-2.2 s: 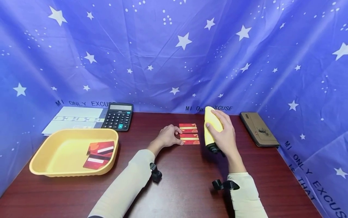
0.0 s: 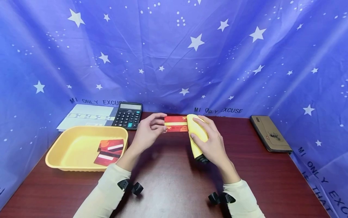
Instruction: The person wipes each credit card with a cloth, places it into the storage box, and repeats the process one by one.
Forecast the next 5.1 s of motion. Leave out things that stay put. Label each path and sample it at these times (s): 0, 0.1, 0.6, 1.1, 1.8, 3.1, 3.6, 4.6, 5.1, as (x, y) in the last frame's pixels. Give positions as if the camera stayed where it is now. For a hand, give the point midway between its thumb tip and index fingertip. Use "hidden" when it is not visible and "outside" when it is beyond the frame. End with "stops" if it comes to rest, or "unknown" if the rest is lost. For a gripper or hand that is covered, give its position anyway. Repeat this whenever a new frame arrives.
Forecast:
folded yellow cloth: (197, 137) (197, 137) (192, 139) (186, 143) (190, 140) (202, 135) stops
left hand: (168, 123) (169, 123) (174, 126) (176, 127) (176, 127) (168, 121) (169, 122) (163, 117) (166, 120)
right hand: (194, 127) (194, 127) (189, 130) (182, 134) (188, 131) (200, 125) stops

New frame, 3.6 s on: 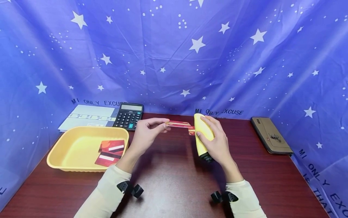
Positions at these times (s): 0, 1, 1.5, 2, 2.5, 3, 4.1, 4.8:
folded yellow cloth: (203, 136) (202, 137) (202, 137) (195, 140) (192, 141) (188, 143) (198, 139) (204, 137)
red credit card: (179, 125) (173, 121) (174, 124) (177, 126) (177, 129) (175, 128) (182, 129) (163, 119)
left hand: (170, 123) (164, 118) (167, 121) (171, 124) (175, 126) (178, 128) (177, 127) (154, 116)
right hand: (202, 126) (200, 127) (200, 127) (193, 130) (189, 132) (184, 135) (196, 128) (201, 126)

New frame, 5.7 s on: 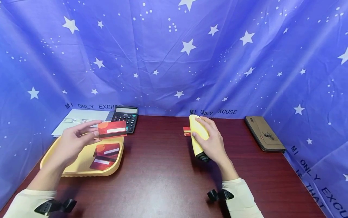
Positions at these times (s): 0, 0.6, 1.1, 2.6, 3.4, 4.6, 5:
folded yellow cloth: (199, 137) (199, 136) (200, 137) (209, 133) stops
red credit card: (113, 130) (104, 141) (107, 143) (107, 149) stops
left hand: (102, 128) (97, 138) (97, 139) (175, 129) (189, 132) (187, 132) (181, 128)
right hand: (197, 127) (196, 127) (197, 127) (208, 123) stops

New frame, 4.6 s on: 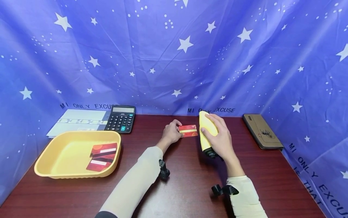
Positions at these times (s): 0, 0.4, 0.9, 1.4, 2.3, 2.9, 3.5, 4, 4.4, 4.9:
folded yellow cloth: (208, 133) (207, 133) (203, 134) (196, 137) (189, 138) (182, 142) (181, 143) (189, 138) (194, 137) (197, 136)
red credit card: (188, 131) (182, 128) (179, 124) (171, 125) (172, 126) (169, 128) (168, 128) (173, 128) (173, 126) (172, 122)
left hand: (185, 131) (179, 127) (173, 124) (165, 123) (168, 124) (173, 127) (173, 127) (170, 126) (166, 125) (164, 122)
right hand: (206, 122) (205, 123) (201, 124) (194, 126) (187, 129) (179, 133) (178, 133) (187, 128) (192, 126) (195, 125)

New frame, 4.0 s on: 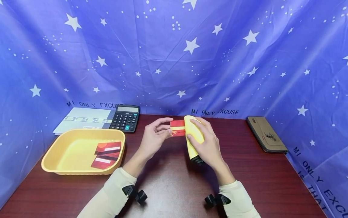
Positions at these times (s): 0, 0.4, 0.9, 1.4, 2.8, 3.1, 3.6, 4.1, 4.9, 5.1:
folded yellow cloth: (194, 139) (198, 138) (201, 137) (201, 136) (195, 139) (193, 139) (189, 141) (184, 144) (193, 139) (197, 138)
red credit card: (178, 128) (178, 126) (177, 122) (174, 119) (176, 126) (176, 126) (175, 128) (173, 127) (177, 127) (176, 125)
left hand: (175, 126) (171, 125) (169, 122) (166, 120) (170, 123) (171, 123) (175, 125) (176, 126) (173, 125) (168, 122)
right hand: (191, 128) (196, 127) (199, 126) (199, 126) (193, 129) (190, 130) (186, 132) (180, 135) (190, 129) (194, 128)

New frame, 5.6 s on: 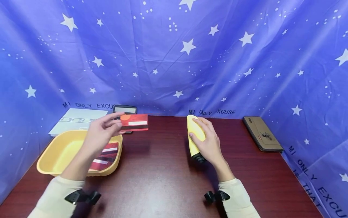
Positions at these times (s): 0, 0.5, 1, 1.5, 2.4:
red credit card: (134, 122) (103, 136) (99, 149) (102, 156) (103, 158)
left hand: (124, 119) (94, 133) (93, 145) (93, 149) (91, 146)

